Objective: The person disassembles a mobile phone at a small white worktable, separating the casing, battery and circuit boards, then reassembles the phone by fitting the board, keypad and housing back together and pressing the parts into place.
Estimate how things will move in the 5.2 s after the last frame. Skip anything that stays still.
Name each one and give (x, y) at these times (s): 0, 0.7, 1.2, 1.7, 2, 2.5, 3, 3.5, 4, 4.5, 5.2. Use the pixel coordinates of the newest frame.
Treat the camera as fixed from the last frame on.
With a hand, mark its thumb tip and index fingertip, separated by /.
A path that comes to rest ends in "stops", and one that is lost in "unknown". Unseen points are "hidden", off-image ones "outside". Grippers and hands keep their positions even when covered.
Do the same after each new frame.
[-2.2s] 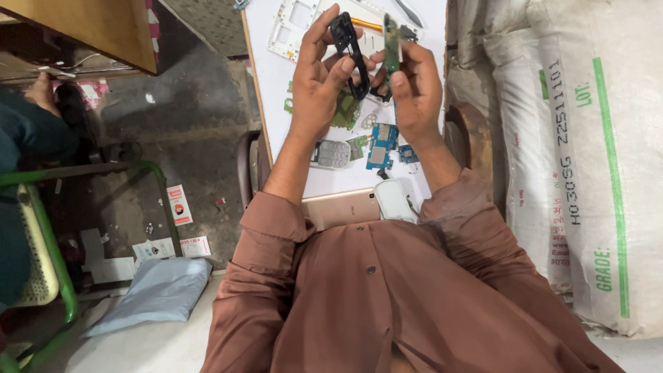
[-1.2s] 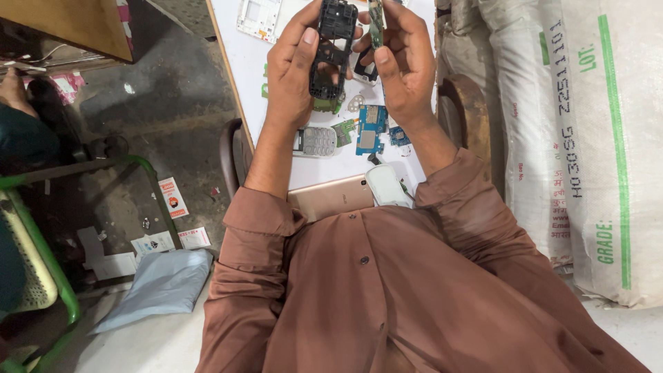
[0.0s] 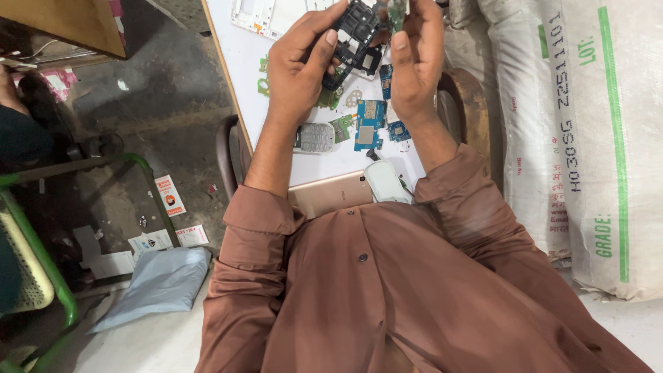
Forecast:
black plastic phone frame: (350, 44) (348, 21) (346, 88) (348, 141) (346, 135) (340, 136) (332, 140) (342, 153) (359, 169) (363, 172) (371, 186)
green circuit board with attached screen: (397, 16) (406, 16) (433, 89) (425, 143) (397, 134) (394, 129) (405, 126) (423, 128) (424, 149) (412, 164) (415, 181)
left hand: (333, 35)/(342, 7) (345, 44)/(327, 1) (278, 91)/(325, 34) (355, 165)/(319, 75) (360, 143)/(321, 82) (360, 141)/(317, 77) (342, 159)/(304, 97) (347, 180)/(316, 113) (365, 194)/(341, 136) (370, 196)/(348, 146) (383, 209)/(363, 161)
right hand: (400, 39)/outside (420, 22)/outside (444, 126)/(432, 79) (434, 175)/(423, 132) (417, 155)/(394, 123) (416, 140)/(397, 129) (425, 143)/(402, 108) (431, 154)/(422, 114) (411, 183)/(418, 135) (393, 190)/(405, 138) (390, 195)/(417, 151)

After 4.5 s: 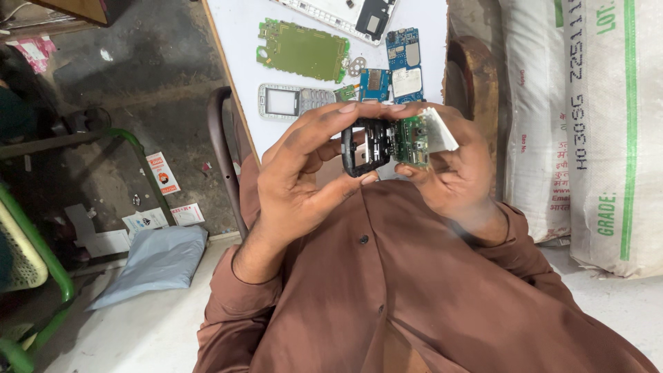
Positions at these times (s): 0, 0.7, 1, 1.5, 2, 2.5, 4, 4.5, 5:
black plastic phone frame: (368, 146) (376, 162) (380, 167) (361, 155) (337, 148) (340, 130) (346, 145) (341, 183) (354, 149)
green circuit board with attached screen: (417, 139) (421, 157) (421, 156) (409, 152) (372, 139) (362, 126) (375, 152) (362, 180) (376, 142)
left hand: (374, 172)/(352, 117) (388, 186)/(369, 134) (390, 191)/(373, 145) (363, 179)/(344, 127) (363, 171)/(332, 115) (362, 155)/(331, 95) (336, 149)/(343, 97) (352, 139)/(373, 127) (328, 124)/(362, 124)
right hand: (397, 167)/(411, 111) (393, 172)/(426, 124) (405, 162)/(427, 119) (400, 172)/(435, 105) (395, 157)/(413, 95) (389, 162)/(379, 107) (395, 162)/(387, 123) (389, 181)/(366, 156) (389, 161)/(385, 121)

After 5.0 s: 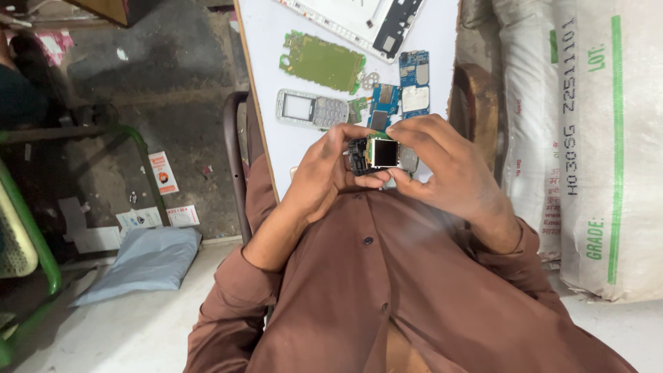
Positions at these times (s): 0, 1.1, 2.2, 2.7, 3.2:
green circuit board with attached screen: (382, 152) (399, 160) (378, 154) (371, 170) (370, 164)
left hand: (338, 132)/(370, 135) (380, 177)/(372, 129) (380, 176)/(377, 129) (367, 187)/(381, 141) (373, 193)/(380, 139)
right hand: (394, 172)/(393, 133) (406, 179)/(394, 143) (384, 182)/(383, 140) (378, 189)/(383, 152) (377, 188)/(391, 146)

